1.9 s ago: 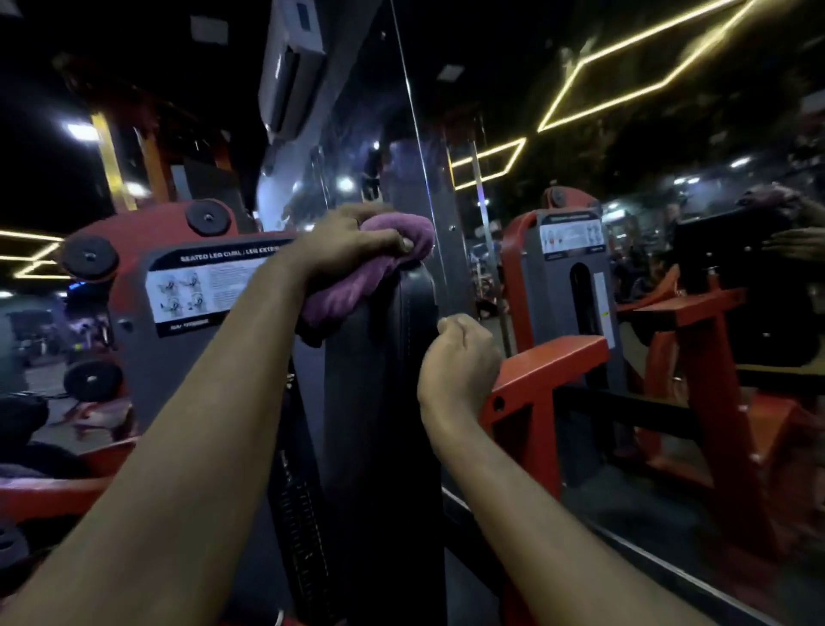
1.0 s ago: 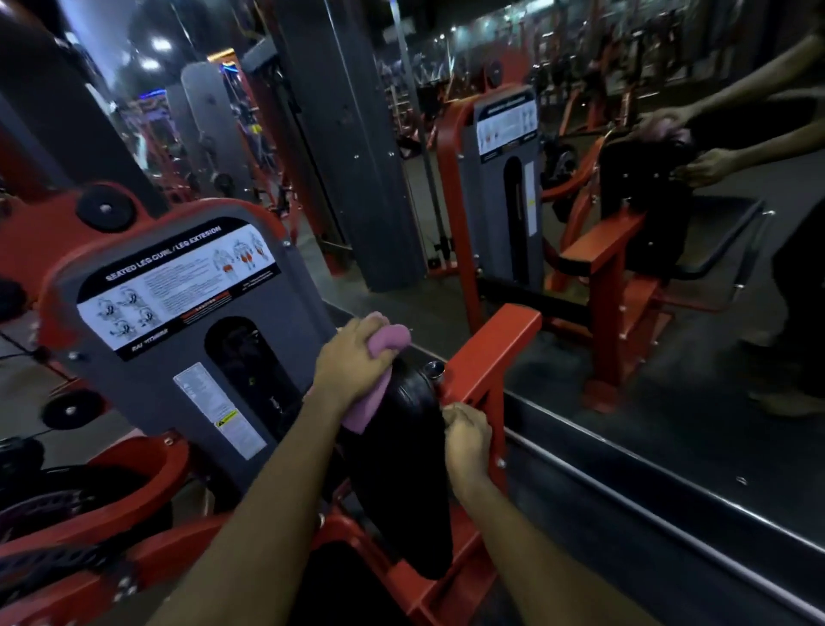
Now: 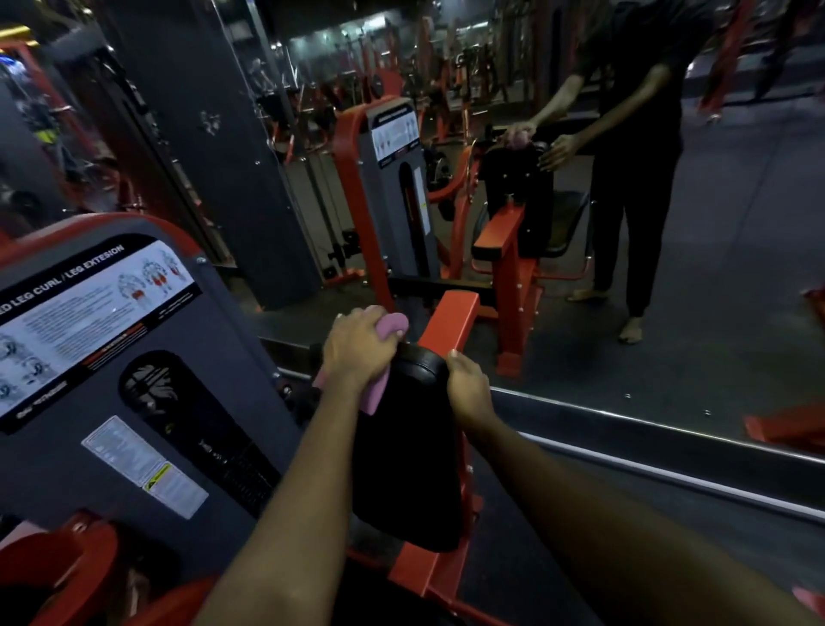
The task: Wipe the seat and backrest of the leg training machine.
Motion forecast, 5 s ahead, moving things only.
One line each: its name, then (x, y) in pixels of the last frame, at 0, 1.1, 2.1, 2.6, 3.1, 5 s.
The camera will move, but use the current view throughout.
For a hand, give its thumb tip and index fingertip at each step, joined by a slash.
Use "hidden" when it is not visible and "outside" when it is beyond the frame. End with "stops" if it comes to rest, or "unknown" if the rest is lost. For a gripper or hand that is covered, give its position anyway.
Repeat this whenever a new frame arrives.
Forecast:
pink and black cleaning cloth: (379, 358) (377, 317) (318, 343) (314, 353) (320, 418) hidden
left hand: (397, 333)/(385, 329) (388, 322)/(382, 313) (312, 332)/(321, 337) (302, 351)/(307, 334) (309, 413)/(316, 400) unknown
right hand: (453, 353)/(438, 359) (443, 350)/(433, 367) (429, 348)/(425, 361) (427, 349)/(422, 359) (414, 353)/(411, 340) unknown

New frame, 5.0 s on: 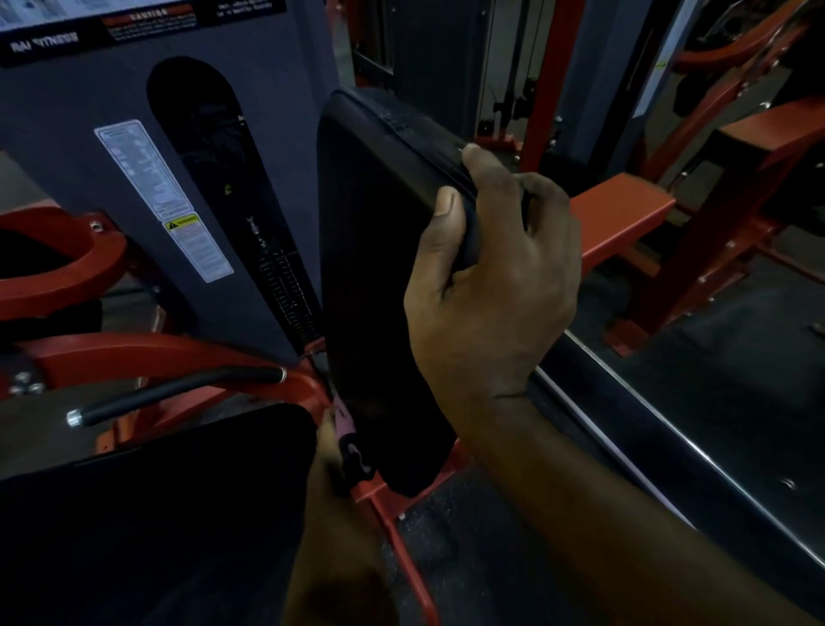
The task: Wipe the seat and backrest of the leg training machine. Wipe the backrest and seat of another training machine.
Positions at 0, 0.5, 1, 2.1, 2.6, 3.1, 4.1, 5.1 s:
pink and black cleaning cloth: hidden hidden (355, 538) outside hidden hidden hidden hidden

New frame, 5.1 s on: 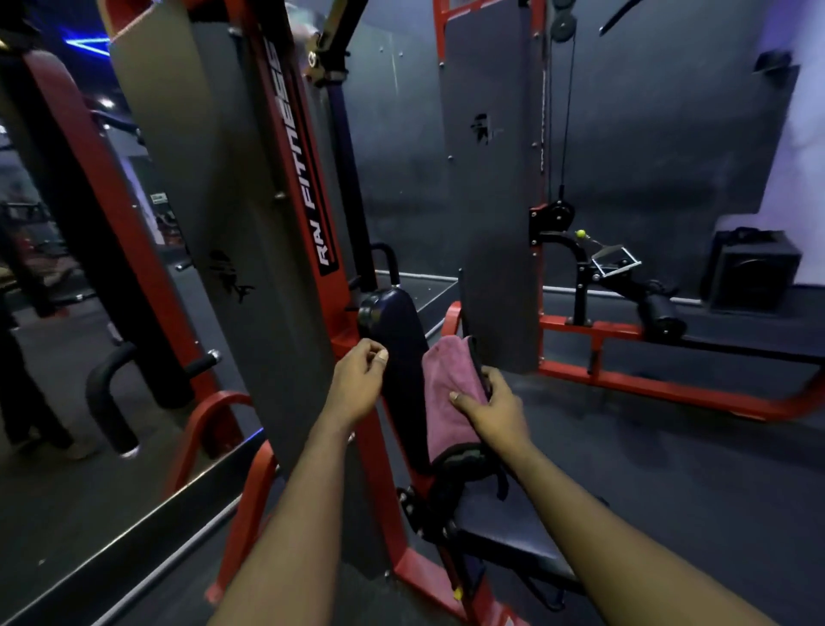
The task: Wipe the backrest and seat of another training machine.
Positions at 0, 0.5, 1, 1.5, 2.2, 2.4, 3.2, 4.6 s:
pink and black cleaning cloth: (452, 407) (387, 320) (380, 321) (384, 319) (391, 323) (387, 316) (389, 313) (395, 355)
left hand: (382, 353)/(388, 359) (352, 300)/(362, 292) (370, 286)/(383, 284) stops
right hand: (451, 396)/(469, 373) (376, 318)/(403, 299) (375, 309)/(399, 290) (385, 286)/(403, 273) (386, 292)/(407, 281) (386, 292)/(405, 279) (389, 283)/(406, 274) (403, 335)/(422, 329)

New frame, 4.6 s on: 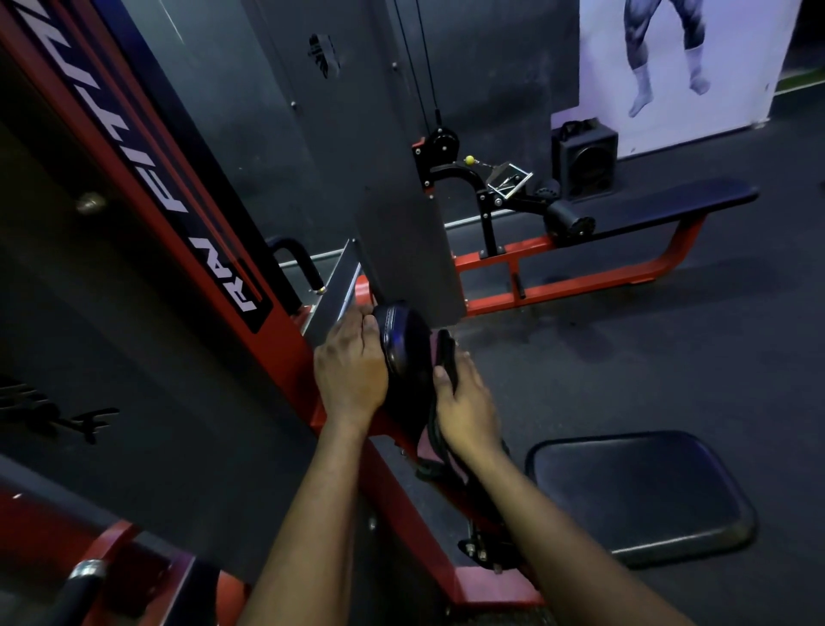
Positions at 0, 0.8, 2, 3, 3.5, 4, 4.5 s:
pink and black cleaning cloth: (438, 403) (431, 370) (434, 369) (473, 419) (467, 400) (466, 403) (499, 455)
left hand: (361, 319)/(370, 312) (365, 319)/(374, 312) (360, 320)/(371, 308) (360, 322)/(374, 311) (401, 322)/(391, 308) stops
right hand: (439, 369)/(452, 344) (427, 337)/(436, 314) (430, 341)/(440, 312) (470, 387)/(477, 365) (465, 376)/(470, 352) (460, 388)/(468, 360) (498, 429)/(502, 419)

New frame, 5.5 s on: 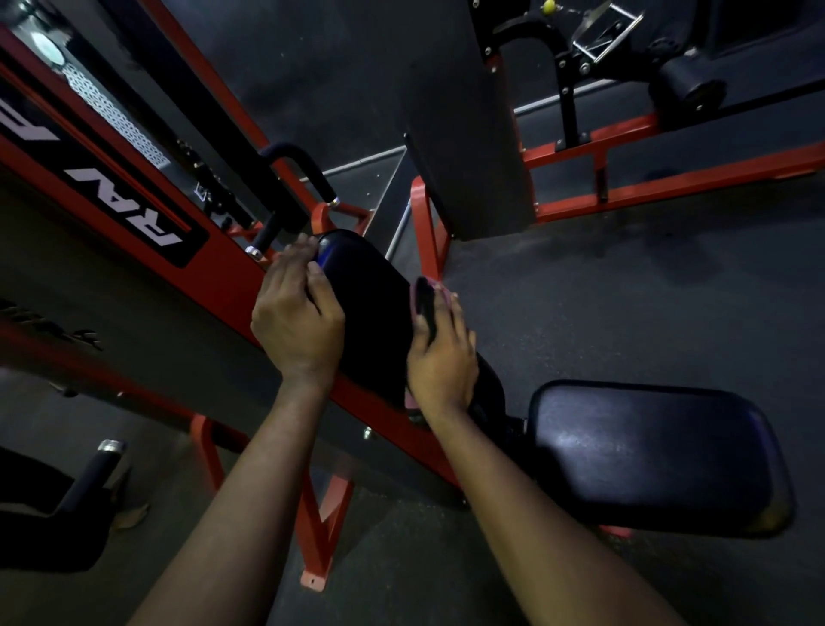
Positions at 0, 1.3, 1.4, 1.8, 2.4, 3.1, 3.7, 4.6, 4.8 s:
pink and black cleaning cloth: (425, 338) (462, 375) (479, 391) (503, 421) (506, 421) (509, 435) (493, 384) (465, 340) (486, 361)
right hand: (422, 318)/(437, 289) (459, 370)/(474, 344) (477, 381)/(493, 357) (509, 389)/(510, 394) (509, 391)/(511, 388) (508, 390)/(505, 394) (472, 344)/(467, 348) (425, 296)/(424, 302) (459, 328)/(458, 326)

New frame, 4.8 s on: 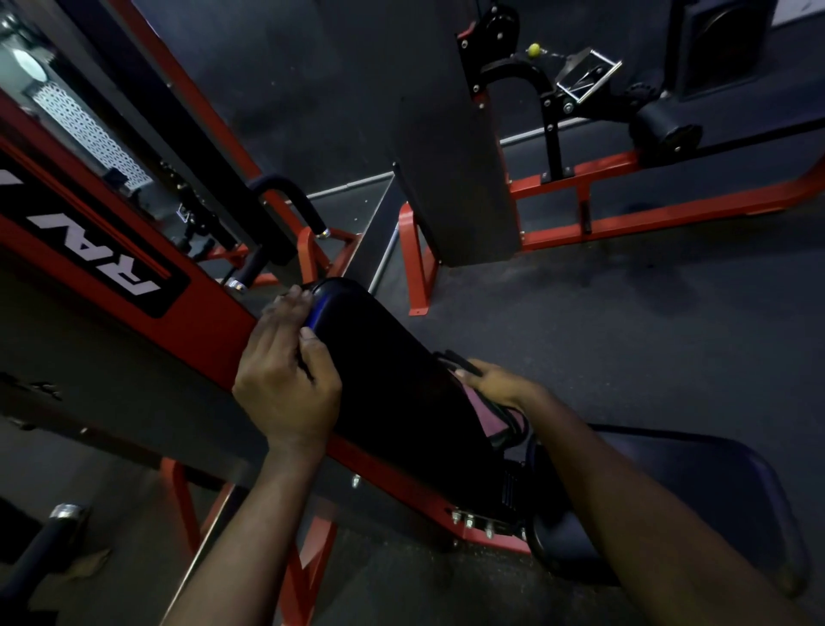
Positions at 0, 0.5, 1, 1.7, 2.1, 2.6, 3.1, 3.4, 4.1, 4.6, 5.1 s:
pink and black cleaning cloth: (485, 407) (431, 339) (454, 355) (422, 330) (427, 332) (340, 252) (318, 297) (317, 294) (315, 309) (259, 358) (232, 378)
left hand: (299, 327)/(303, 297) (299, 326)/(304, 297) (299, 327)/(304, 297) (299, 329)/(304, 297) (300, 327)/(305, 295) (285, 332)/(268, 315) (233, 345)/(241, 327) (243, 345)/(247, 311) (238, 348)/(248, 324) (242, 308)/(262, 302) (269, 311)/(290, 304)
right hand: (456, 372)/(454, 369) (419, 325)/(414, 310) (467, 368)/(457, 343) (420, 337)/(407, 315) (427, 342)/(423, 332) (356, 276)/(356, 246) (268, 275)/(303, 272) (262, 292)/(303, 277) (259, 291)/(295, 272) (248, 394)/(270, 349) (221, 390)/(223, 350)

